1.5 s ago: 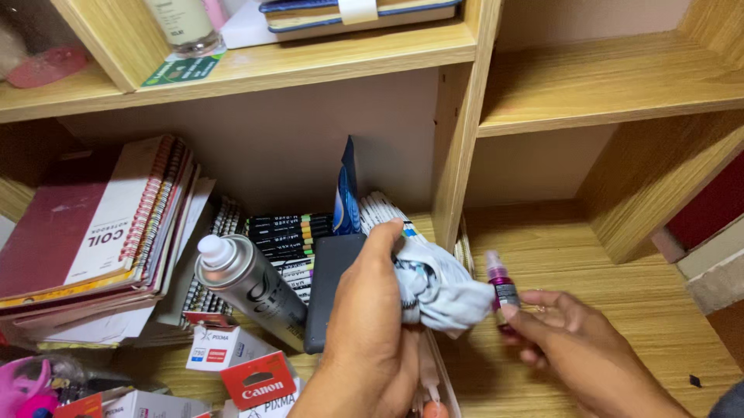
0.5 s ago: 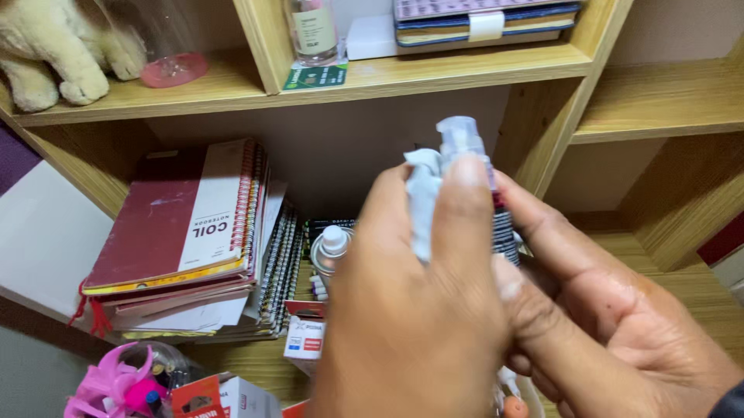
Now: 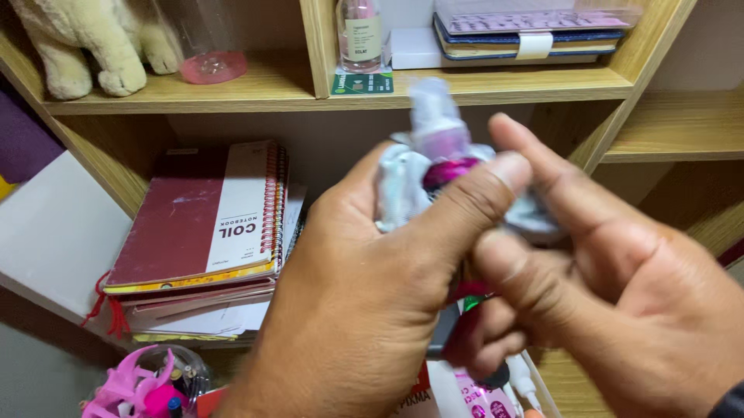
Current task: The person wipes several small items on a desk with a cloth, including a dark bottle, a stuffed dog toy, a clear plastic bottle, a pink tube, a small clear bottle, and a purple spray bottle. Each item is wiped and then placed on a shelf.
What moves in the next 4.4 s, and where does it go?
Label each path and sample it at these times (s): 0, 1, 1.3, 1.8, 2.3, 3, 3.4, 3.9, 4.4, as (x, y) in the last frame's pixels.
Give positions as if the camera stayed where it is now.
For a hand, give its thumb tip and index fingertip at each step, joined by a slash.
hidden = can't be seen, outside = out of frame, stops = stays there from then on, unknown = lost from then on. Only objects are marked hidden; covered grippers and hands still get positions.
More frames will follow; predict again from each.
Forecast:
magenta hair serum spray bottle: (453, 186) (467, 175) (495, 126) (482, 96) (495, 116) (532, 114) (587, 114) (593, 134) (559, 159)
light blue patterned cloth: (407, 192) (418, 199) (441, 202) (465, 188) (466, 195) (480, 202) (499, 223) (533, 268) (522, 268)
left hand: (496, 165)/(496, 185) (336, 136)/(394, 190) (332, 110)/(440, 78) (447, 110)/(489, 141) (500, 179)/(483, 130) (508, 160)/(509, 143) (459, 117)/(529, 151) (526, 142)/(558, 185) (493, 161)/(550, 210)
right hand: (514, 245)/(513, 162) (493, 193)/(470, 188) (512, 155)/(480, 149) (521, 175)/(493, 165) (551, 127)/(486, 176) (591, 113)/(504, 143) (670, 81)/(522, 121) (668, 110)/(523, 135) (620, 138)/(516, 184)

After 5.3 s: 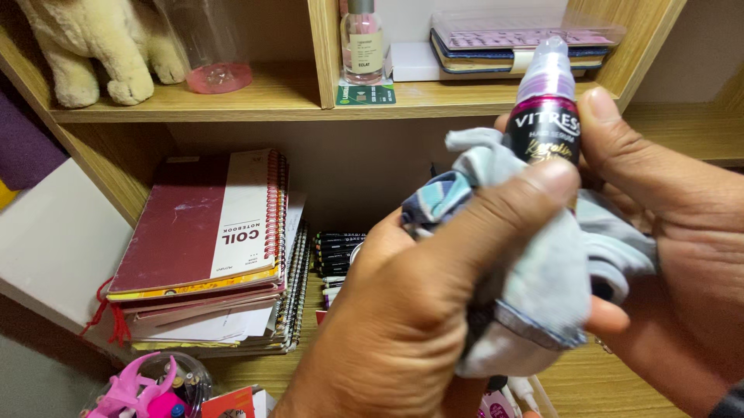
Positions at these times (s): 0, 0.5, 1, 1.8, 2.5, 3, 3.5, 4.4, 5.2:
magenta hair serum spray bottle: (546, 130) (549, 127) (539, 143) (585, 105) (630, 107) (619, 97) (536, 123) (505, 180) (517, 184)
light blue patterned cloth: (535, 261) (525, 261) (543, 268) (525, 250) (503, 245) (489, 245) (500, 243) (447, 207) (452, 227)
left hand: (538, 161)/(573, 200) (518, 175)/(538, 213) (547, 186)/(553, 204) (525, 189)/(554, 179) (504, 187)/(516, 176) (446, 164)/(493, 177) (492, 167)/(515, 188) (346, 105)/(435, 102) (346, 82)/(463, 110)
right hand: (605, 94)/(506, 136) (615, 78)/(505, 132) (590, 103)/(484, 150) (668, 68)/(558, 109) (711, 64)/(636, 94) (693, 63)/(614, 74) (571, 132)/(578, 52) (484, 190)/(492, 137) (489, 206)/(496, 164)

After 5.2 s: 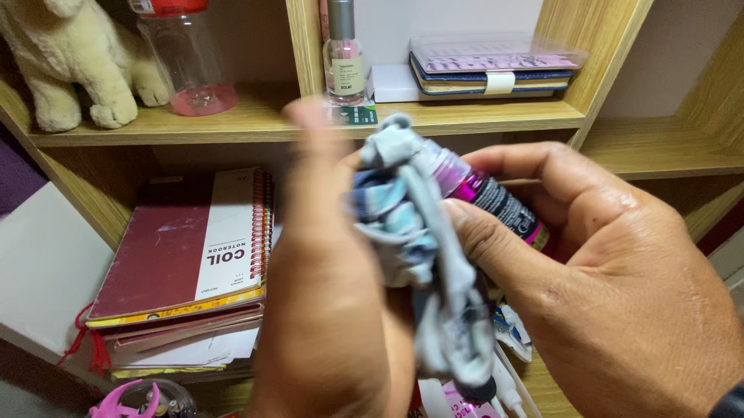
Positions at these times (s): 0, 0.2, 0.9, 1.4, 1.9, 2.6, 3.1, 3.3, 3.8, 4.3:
magenta hair serum spray bottle: (486, 195) (494, 201) (471, 168) (481, 181) (488, 163) (499, 166) (512, 161) (527, 154) (519, 148) (468, 167)
light blue patterned cloth: (424, 238) (441, 246) (488, 325) (455, 319) (456, 305) (465, 314) (487, 313) (515, 312) (512, 301) (456, 305)
left hand: (320, 107)/(429, 129) (392, 122)/(448, 138) (442, 190)/(488, 187) (483, 228)/(464, 205) (434, 184)/(469, 213) (440, 179)/(478, 215) (485, 197)/(491, 197) (516, 197)/(500, 189) (486, 185)/(494, 181) (428, 185)/(461, 184)
right hand: (461, 217)/(467, 177) (458, 213)/(470, 176) (504, 163)/(450, 165) (525, 130)/(487, 171) (557, 105)/(508, 78) (564, 113)/(504, 78) (571, 112)/(527, 96) (574, 85)/(539, 99) (568, 65)/(485, 99) (499, 104)/(446, 132)

